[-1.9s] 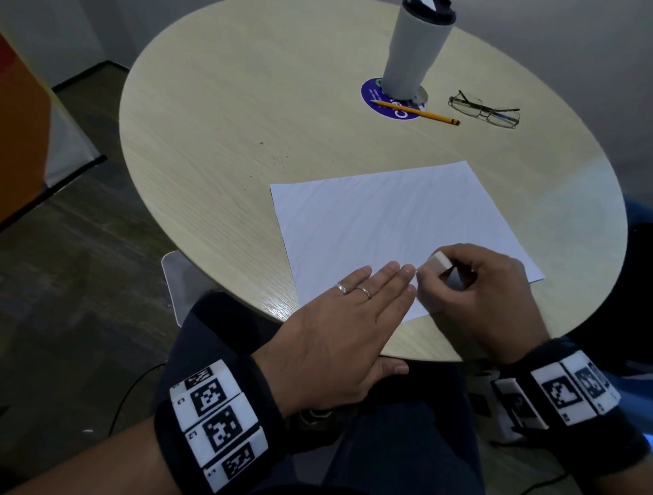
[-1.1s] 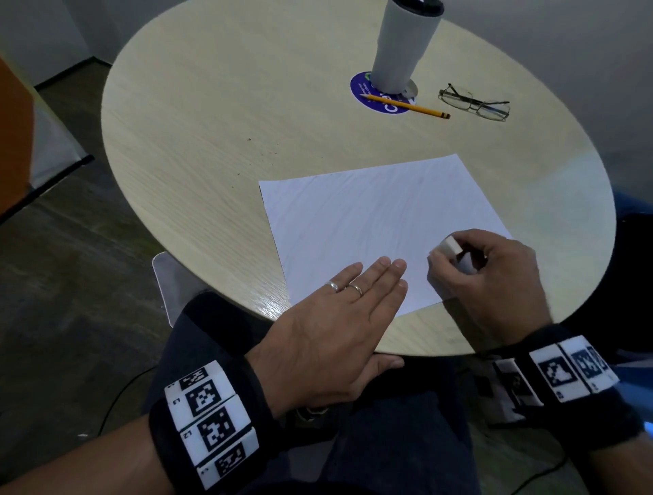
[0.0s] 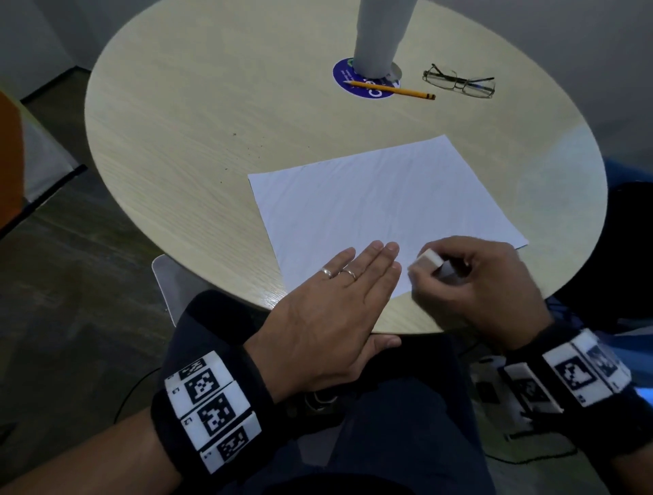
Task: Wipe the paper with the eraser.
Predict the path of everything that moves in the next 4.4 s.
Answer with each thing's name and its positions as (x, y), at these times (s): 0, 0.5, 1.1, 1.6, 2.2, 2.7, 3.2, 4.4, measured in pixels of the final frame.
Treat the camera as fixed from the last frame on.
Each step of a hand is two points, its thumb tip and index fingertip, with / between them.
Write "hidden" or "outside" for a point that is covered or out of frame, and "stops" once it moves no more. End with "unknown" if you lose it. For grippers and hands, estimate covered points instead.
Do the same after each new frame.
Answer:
white eraser: (428, 261) (456, 244) (447, 249) (424, 270) (436, 245) (441, 229) (430, 232) (456, 232)
right hand: (420, 270)/(425, 273) (445, 250)/(455, 258) (435, 257)/(444, 260) (411, 276)/(421, 281) (425, 250)/(433, 262) (431, 238)/(437, 251) (422, 239)/(432, 255) (443, 239)/(447, 252)

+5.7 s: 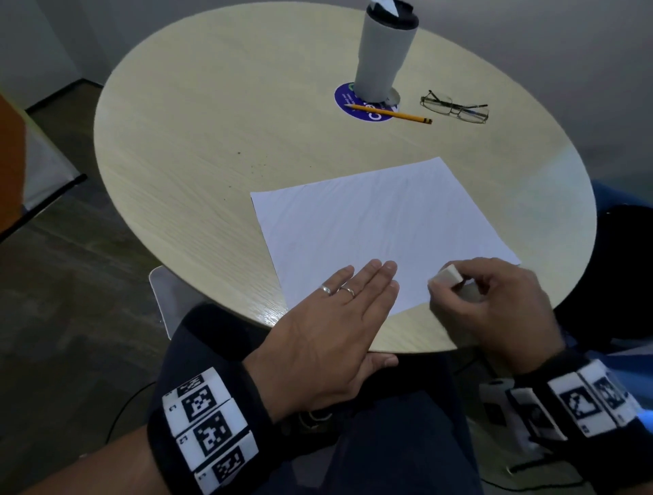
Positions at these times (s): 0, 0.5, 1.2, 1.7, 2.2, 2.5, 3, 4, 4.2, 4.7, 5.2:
white eraser: (449, 276) (458, 270) (448, 269) (469, 246) (487, 233) (463, 234) (463, 229) (481, 233) stops
left hand: (393, 350)/(385, 281) (393, 350)/(385, 282) (393, 351)/(385, 282) (392, 351)/(386, 284) (394, 350)/(384, 283) (418, 321)/(397, 294) (444, 257)/(436, 236) (449, 299)/(442, 232) (459, 299)/(447, 225) (433, 257)/(414, 191) (357, 201)/(328, 149)
right hand: (437, 285)/(447, 294) (447, 280)/(453, 288) (438, 277)/(448, 288) (458, 253)/(460, 267) (471, 233)/(470, 238) (454, 234)/(445, 244) (452, 232)/(437, 240) (476, 232)/(470, 231) (477, 232)/(469, 232) (475, 233)/(469, 237) (474, 234)/(469, 239)

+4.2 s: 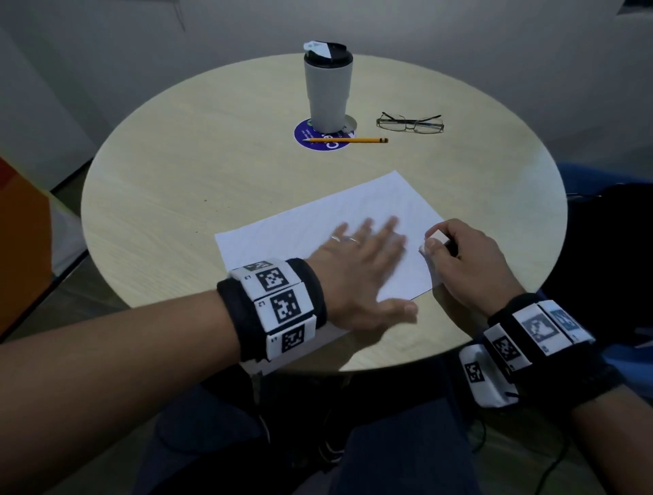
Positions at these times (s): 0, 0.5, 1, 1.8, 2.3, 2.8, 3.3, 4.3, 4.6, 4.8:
white eraser: (438, 239) (437, 239) (436, 240) (435, 242) (412, 255) (395, 264) (391, 267) (387, 282) (373, 291) (404, 278)
white sheet of paper: (334, 252) (334, 252) (334, 252) (330, 252) (307, 263) (300, 268) stops
left hand: (415, 309)/(401, 237) (387, 271)/(367, 209) (312, 228)/(286, 184) (362, 300)/(358, 246) (347, 318)/(333, 281) (358, 347)/(329, 263) (357, 380)/(322, 269) (356, 378)/(321, 273) stops
right hand: (433, 240)/(426, 241) (431, 240)/(426, 245) (431, 242)/(425, 247) (429, 243)/(426, 248) (402, 262)/(404, 258) (384, 272)/(390, 276) (382, 275)/(387, 282) (378, 291)/(382, 299) (367, 298)/(371, 303) (395, 286)/(400, 295)

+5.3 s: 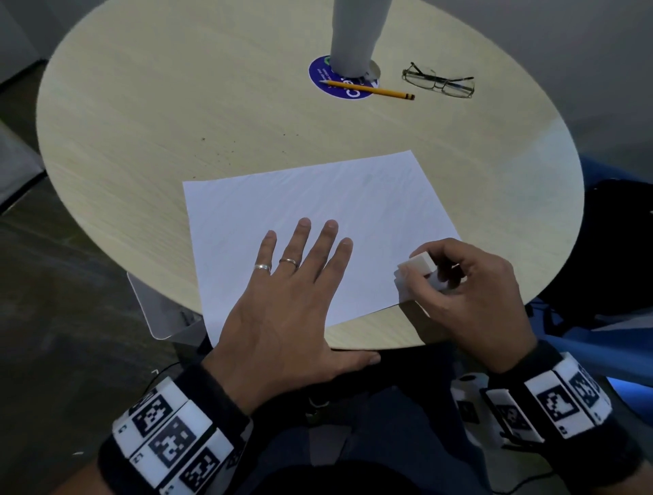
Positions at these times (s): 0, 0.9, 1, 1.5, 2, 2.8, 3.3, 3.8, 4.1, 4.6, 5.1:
white eraser: (419, 265) (442, 259) (437, 261) (426, 278) (435, 269) (407, 260) (432, 233) (408, 249) (411, 250) (450, 238) (429, 264)
right hand: (405, 271)/(414, 275) (429, 265)/(436, 273) (425, 267)/(431, 271) (414, 287)/(420, 290) (425, 276)/(428, 276) (396, 270)/(405, 280) (425, 237)/(434, 254) (399, 258)/(409, 272) (403, 258)/(411, 273) (440, 245)/(449, 258) (418, 271)/(428, 284)

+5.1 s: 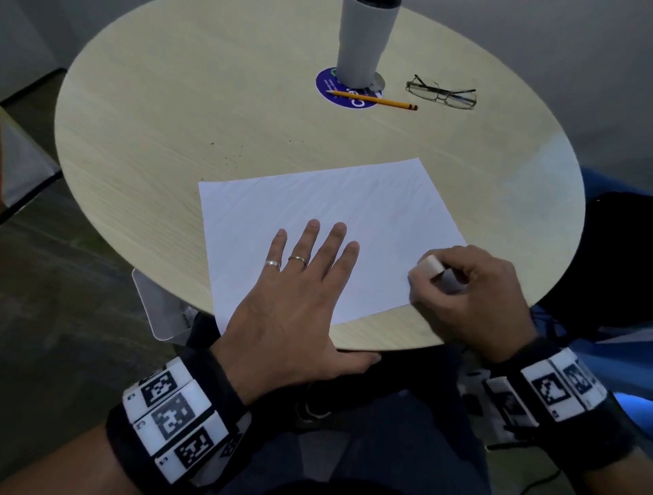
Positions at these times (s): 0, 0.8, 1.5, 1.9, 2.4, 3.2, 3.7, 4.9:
white eraser: (430, 267) (454, 265) (453, 266) (438, 261) (442, 275) (451, 271) (428, 257) (467, 239)
right hand: (419, 275)/(428, 287) (445, 270)/(455, 284) (445, 274)/(454, 284) (427, 267)/(431, 279) (431, 285)/(442, 295) (441, 279)/(446, 285) (417, 264)/(424, 275) (455, 238)/(456, 247)

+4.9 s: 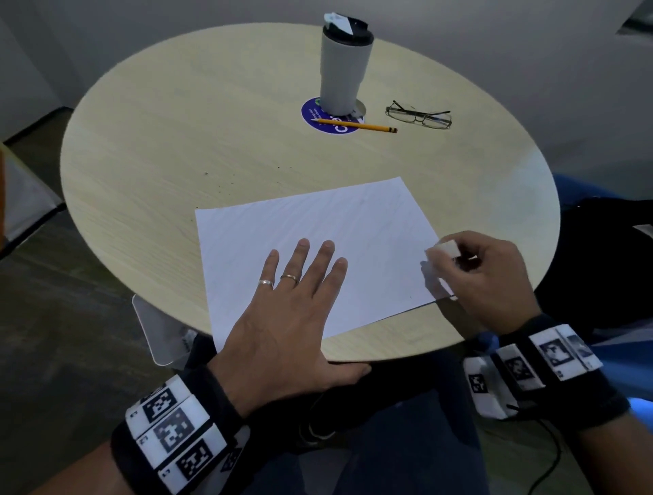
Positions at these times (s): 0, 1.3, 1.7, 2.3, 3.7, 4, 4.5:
white eraser: (446, 251) (479, 252) (478, 251) (478, 251) (477, 253) (476, 252) (445, 272)
white sheet of paper: (316, 255) (341, 239) (341, 231) (346, 230) (341, 228) (341, 228) (295, 262)
left hand: (372, 368)/(339, 263) (444, 346)/(443, 275) (399, 288)/(381, 220) (375, 277)/(366, 215) (343, 212)/(311, 165) (410, 321)/(395, 252) (382, 377)/(363, 283)
right hand: (435, 250)/(436, 258) (463, 249)/(468, 257) (464, 249)/(468, 258) (463, 253)/(468, 260) (457, 254)/(467, 262) (459, 251)/(465, 258) (427, 276)/(434, 281)

